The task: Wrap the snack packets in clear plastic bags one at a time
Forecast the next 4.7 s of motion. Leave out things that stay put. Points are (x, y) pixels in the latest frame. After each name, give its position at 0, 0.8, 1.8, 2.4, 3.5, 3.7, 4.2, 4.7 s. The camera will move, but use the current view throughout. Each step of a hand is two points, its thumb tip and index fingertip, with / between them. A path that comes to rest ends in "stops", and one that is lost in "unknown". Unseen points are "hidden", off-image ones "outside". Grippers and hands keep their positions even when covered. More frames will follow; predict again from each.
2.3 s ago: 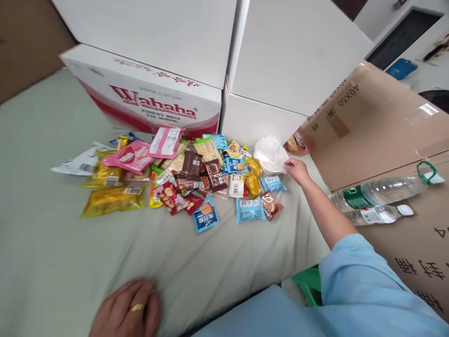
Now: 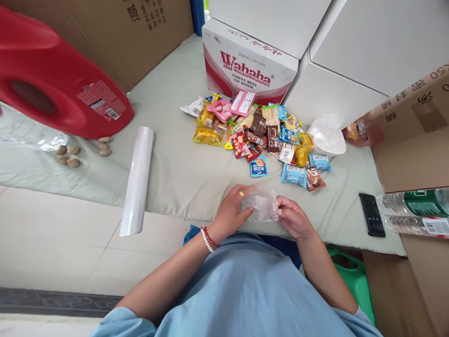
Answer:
clear plastic bag: (261, 206) (250, 191) (246, 190) (246, 198) (227, 202) (224, 209) (225, 211) (228, 211)
left hand: (255, 207)/(256, 192) (241, 193)/(247, 196) (225, 201)/(218, 206) (218, 185)/(217, 192) (211, 190)/(210, 196) (198, 182)/(212, 191) (221, 187)/(218, 196) (220, 186)/(219, 193)
right hand: (275, 211)/(277, 213) (246, 208)/(243, 209) (264, 175)/(265, 174) (279, 193)/(278, 194) (237, 181)/(235, 184) (234, 183)/(235, 188) (233, 187)/(232, 189) (231, 193)/(230, 194)

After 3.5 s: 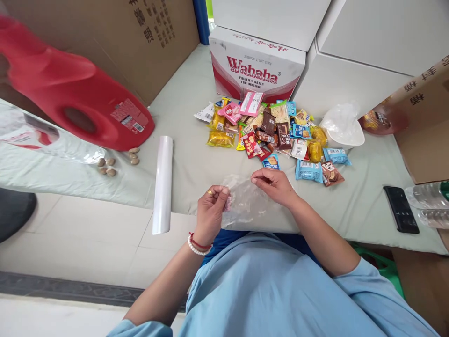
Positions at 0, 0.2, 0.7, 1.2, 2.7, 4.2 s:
clear plastic bag: (244, 200) (241, 208) (242, 210) (244, 209) (268, 194) (264, 191)
left hand: (229, 189)/(228, 194) (217, 182)/(230, 190) (238, 185)/(235, 195) (237, 185)/(236, 192) (238, 184)/(242, 180) (243, 197)/(247, 178)
right hand: (252, 180)/(251, 182) (250, 182)/(251, 186) (249, 185)/(248, 187) (247, 191)/(246, 192) (293, 181)/(291, 173) (318, 221)/(310, 224)

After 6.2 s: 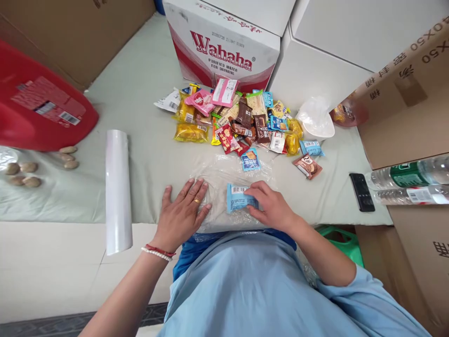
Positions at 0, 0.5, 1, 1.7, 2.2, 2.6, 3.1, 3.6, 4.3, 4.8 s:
clear plastic bag: (223, 187) (223, 187) (223, 187) (223, 187) (223, 187) (223, 187) (223, 187) (223, 187) (223, 187) (239, 201)
light blue snack packet: (241, 198) (238, 200) (238, 200) (238, 200) (233, 202) (224, 199) (225, 199) (230, 201) (237, 199) (237, 199)
blue cracker packet: (250, 160) (251, 162) (281, 132) (246, 193) (243, 197) (231, 197) (230, 195) (233, 196) (240, 195) (240, 195)
left hand: (208, 205)/(210, 182) (208, 204)/(210, 182) (208, 205)/(209, 183) (209, 204)/(209, 184) (206, 204)/(209, 184) (205, 205)/(208, 186) (177, 226)/(180, 211) (196, 230)/(199, 217) (200, 238)/(187, 229) (215, 237)/(205, 244)
right hand: (250, 209)/(243, 196) (247, 153)/(259, 146) (283, 136)/(283, 136) (246, 207)/(247, 183) (249, 207)/(239, 187) (237, 208)/(232, 185) (233, 209)/(229, 187) (240, 207)/(230, 188) (282, 229)/(275, 219) (283, 226)/(277, 224)

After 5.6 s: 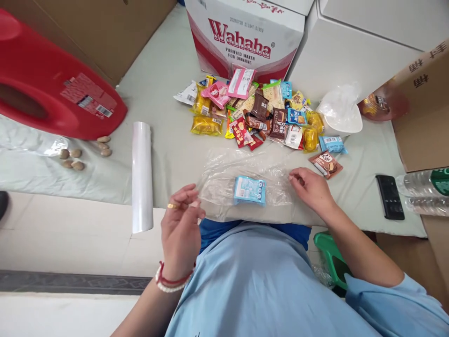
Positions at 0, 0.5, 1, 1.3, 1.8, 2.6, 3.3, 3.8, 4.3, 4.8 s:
clear plastic bag: (244, 187) (242, 178) (238, 181) (248, 181) (249, 185) (244, 187) (239, 190) (239, 190) (254, 193) (258, 193)
left hand: (197, 203)/(197, 194) (245, 194)/(252, 186) (247, 197)/(252, 187) (247, 196)/(251, 187) (247, 195)/(251, 188) (232, 181)/(234, 179) (217, 184)/(218, 188) (222, 178)/(222, 168) (251, 178)/(256, 183) (257, 198)/(263, 192)
right hand: (291, 177)/(289, 175) (250, 163)/(250, 162) (267, 170)/(264, 171) (251, 154)/(261, 154) (249, 179)/(240, 177) (256, 201)/(237, 197) (255, 203)/(236, 198) (256, 201)/(237, 199) (248, 207)/(239, 207) (274, 193)/(277, 183)

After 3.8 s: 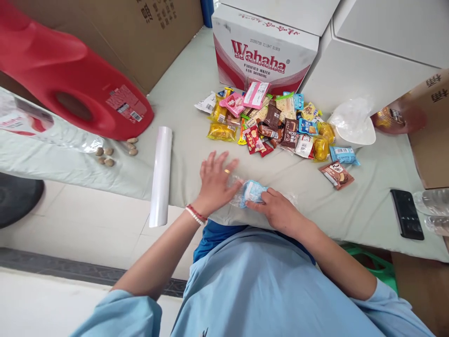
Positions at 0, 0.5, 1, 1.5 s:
clear plastic bag: (249, 195) (264, 199) (266, 200) (250, 188)
light blue snack packet: (253, 194) (261, 198) (253, 192) (249, 188)
blue cracker packet: (254, 192) (263, 196) (255, 190) (251, 186)
left hand: (234, 182)/(234, 173) (262, 184)/(266, 189) (266, 204)/(271, 199) (253, 204)/(257, 208)
right hand: (264, 207)/(246, 204) (257, 212)/(247, 211) (282, 200)/(285, 191) (256, 186)/(256, 190)

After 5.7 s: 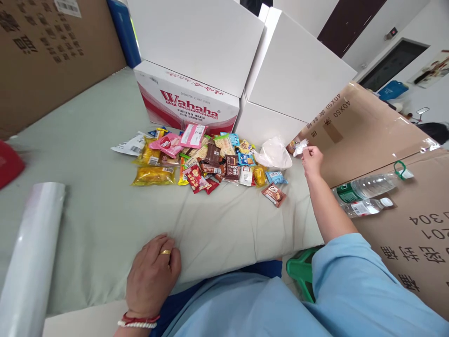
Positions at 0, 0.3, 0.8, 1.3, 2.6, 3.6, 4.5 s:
clear plastic bag: hidden (256, 196) (228, 233) (231, 235) (217, 240) (229, 248) (232, 250)
left hand: (171, 248)/(176, 243) (189, 248)/(196, 242) (220, 239)/(217, 246) (226, 239)/(222, 232) (205, 234)/(202, 235) (204, 245)/(207, 255) (203, 251)/(200, 252)

